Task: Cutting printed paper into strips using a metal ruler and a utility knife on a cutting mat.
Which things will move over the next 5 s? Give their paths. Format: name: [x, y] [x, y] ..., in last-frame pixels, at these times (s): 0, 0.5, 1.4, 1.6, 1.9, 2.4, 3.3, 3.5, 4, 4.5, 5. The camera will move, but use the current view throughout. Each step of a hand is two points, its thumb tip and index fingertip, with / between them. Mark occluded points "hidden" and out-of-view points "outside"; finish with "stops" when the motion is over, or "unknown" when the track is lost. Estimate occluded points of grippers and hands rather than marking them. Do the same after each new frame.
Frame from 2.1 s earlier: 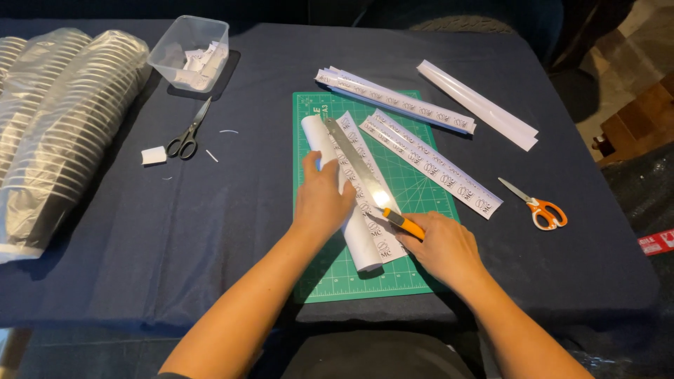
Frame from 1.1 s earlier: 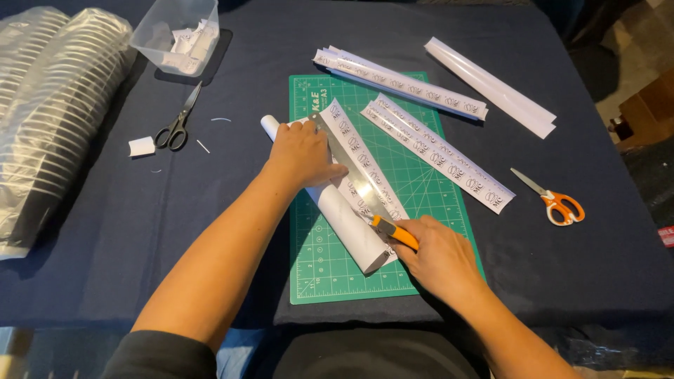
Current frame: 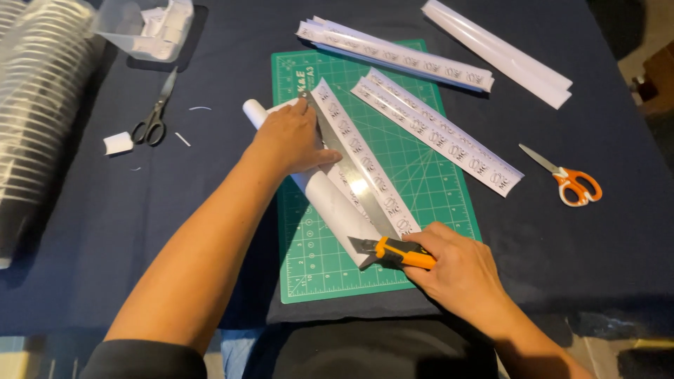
orange and black utility knife: [396, 252] [391, 264] stops
left hand: [342, 157]/[313, 117] [345, 172]/[320, 112] [345, 172]/[319, 112] [343, 172]/[320, 111] [344, 172]/[320, 109] [344, 173]/[321, 109] [344, 171]/[317, 106] [344, 171]/[317, 104] [345, 171]/[318, 105] [344, 173]/[320, 111] [344, 173]/[320, 112]
right hand: [410, 265]/[404, 239] [408, 270]/[409, 251] stops

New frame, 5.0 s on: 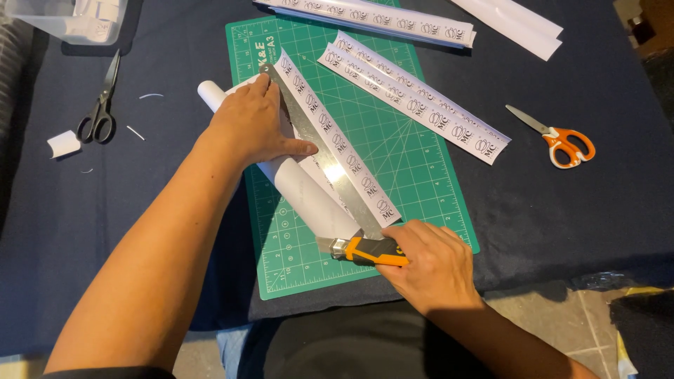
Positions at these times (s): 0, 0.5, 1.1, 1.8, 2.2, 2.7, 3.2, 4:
orange and black utility knife: [369, 251] [371, 250] [288, 81] [276, 83] [272, 86] [300, 123] [343, 186] [412, 258]
left hand: [316, 153]/[284, 87] [322, 160]/[278, 82] [327, 165]/[273, 87] [292, 128]/[273, 89] [290, 128]/[272, 89] [322, 163]/[271, 89] [329, 163]/[277, 94] [332, 163]/[291, 109]
right hand: [385, 251]/[387, 237] [391, 258]/[387, 235] [300, 112]/[289, 63] [290, 104]/[277, 75] [288, 102]/[274, 76] [316, 144]/[302, 115] [364, 212]/[346, 175] [434, 306]/[417, 251]

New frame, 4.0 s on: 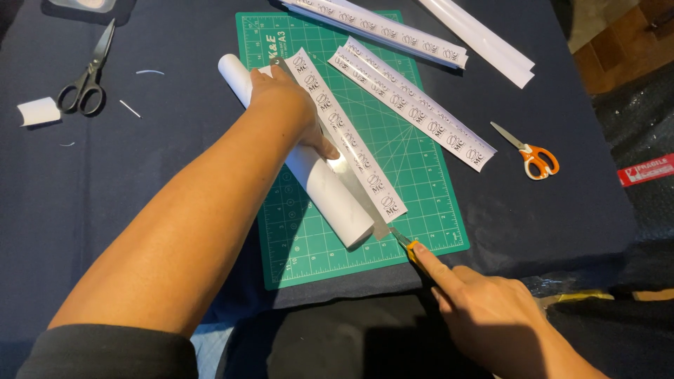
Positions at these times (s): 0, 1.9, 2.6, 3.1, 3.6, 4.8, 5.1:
orange and black utility knife: [415, 252] [431, 174] [371, 200] [379, 187] [391, 177] [377, 188] [374, 197]
metal ruler: [333, 151] hidden [320, 140] [334, 128] [343, 124] [335, 128] [327, 127]
curled printed paper sheet: [301, 156] [320, 141] [291, 160] [317, 151] [320, 151] [315, 157] [320, 154]
right hand: [436, 296]/[419, 245] [425, 192]/[430, 188] [368, 225]/[369, 218] [375, 213]/[380, 186] [392, 200]/[395, 176] [383, 208]/[380, 180] [374, 211]/[374, 181]

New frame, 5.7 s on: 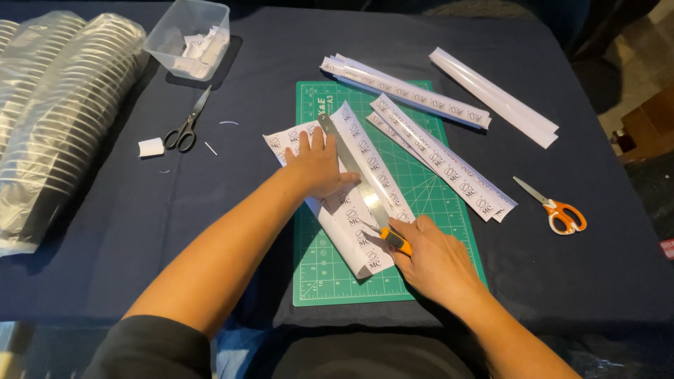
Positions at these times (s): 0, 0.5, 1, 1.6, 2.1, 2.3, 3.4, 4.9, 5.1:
orange and black utility knife: [394, 239] [377, 249] [385, 251] [398, 259] [397, 263] [399, 266] [396, 278] stops
left hand: [359, 173]/[330, 140] [327, 157]/[314, 128] [355, 171]/[332, 135] stops
right hand: [393, 251]/[393, 223] [360, 268]/[390, 224] [384, 262]/[393, 230] [406, 268]/[403, 244] [402, 274]/[406, 245] [405, 280]/[408, 253] [403, 288]/[414, 267] [405, 290]/[409, 262] [405, 289]/[409, 263]

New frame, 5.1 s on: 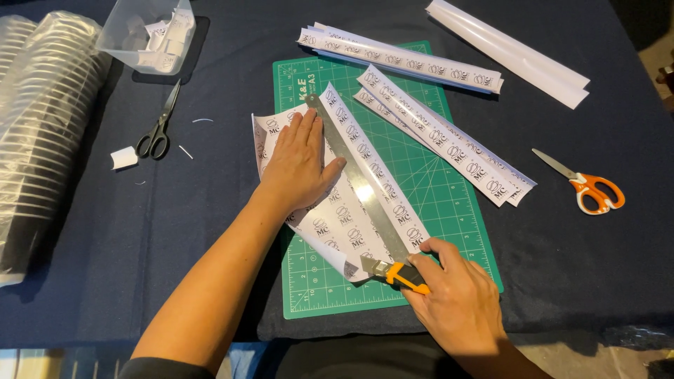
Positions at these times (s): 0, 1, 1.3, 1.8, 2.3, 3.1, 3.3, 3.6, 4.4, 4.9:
orange and black utility knife: [401, 276] [405, 274] [447, 203] [338, 110] [324, 113] [322, 117] [325, 128] [344, 156] [394, 231] [426, 277]
left hand: [343, 158]/[318, 117] [359, 195]/[321, 114] [362, 198]/[321, 114] [361, 196]/[317, 123] [357, 198]/[317, 123] [359, 196]/[317, 123] [361, 195]/[318, 122] stops
right hand: [408, 287]/[411, 260] [416, 286]/[411, 259] [439, 236]/[438, 218] [333, 138]/[337, 93] [331, 123]/[323, 102] [337, 134]/[329, 122] [343, 148]/[338, 141] [357, 173]/[350, 159] [409, 266]/[394, 227] [450, 325]/[432, 271]

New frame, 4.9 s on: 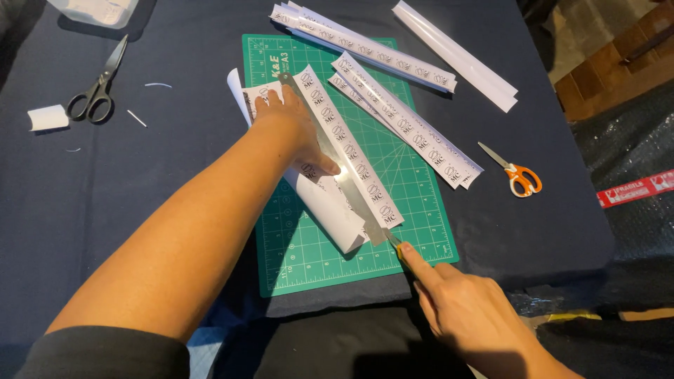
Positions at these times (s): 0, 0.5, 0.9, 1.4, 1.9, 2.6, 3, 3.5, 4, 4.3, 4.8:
orange and black utility knife: [400, 251] [443, 223] [371, 215] [402, 144] [311, 92] [306, 91] [324, 125] [377, 208] [444, 258] [392, 201] [470, 138]
curled printed paper sheet: [312, 164] [314, 163] [309, 164] [314, 165] [314, 167] [314, 166] [312, 167] [309, 165] [299, 168] [299, 171] [293, 171]
printed paper strip: hidden hidden hidden hidden hidden hidden hidden hidden [351, 149] [347, 144] [405, 118]
left hand: [343, 176]/[299, 99] [344, 175]/[298, 97] [345, 174]/[299, 102] [342, 174]/[297, 100] [335, 175]/[298, 103] [308, 165]/[300, 101] [315, 164]/[297, 99] [342, 177]/[299, 99] [343, 175]/[299, 96] [344, 173]/[298, 101] [334, 162]/[299, 110]
right hand: [422, 292]/[405, 245] [434, 245]/[444, 231] [375, 231]/[385, 229] [399, 169]/[401, 141] [323, 110]/[313, 87] [320, 110]/[309, 91] [340, 142]/[328, 122] [393, 242]/[380, 201] [454, 290]/[456, 261] [391, 220]/[404, 211] [458, 160]/[475, 155]

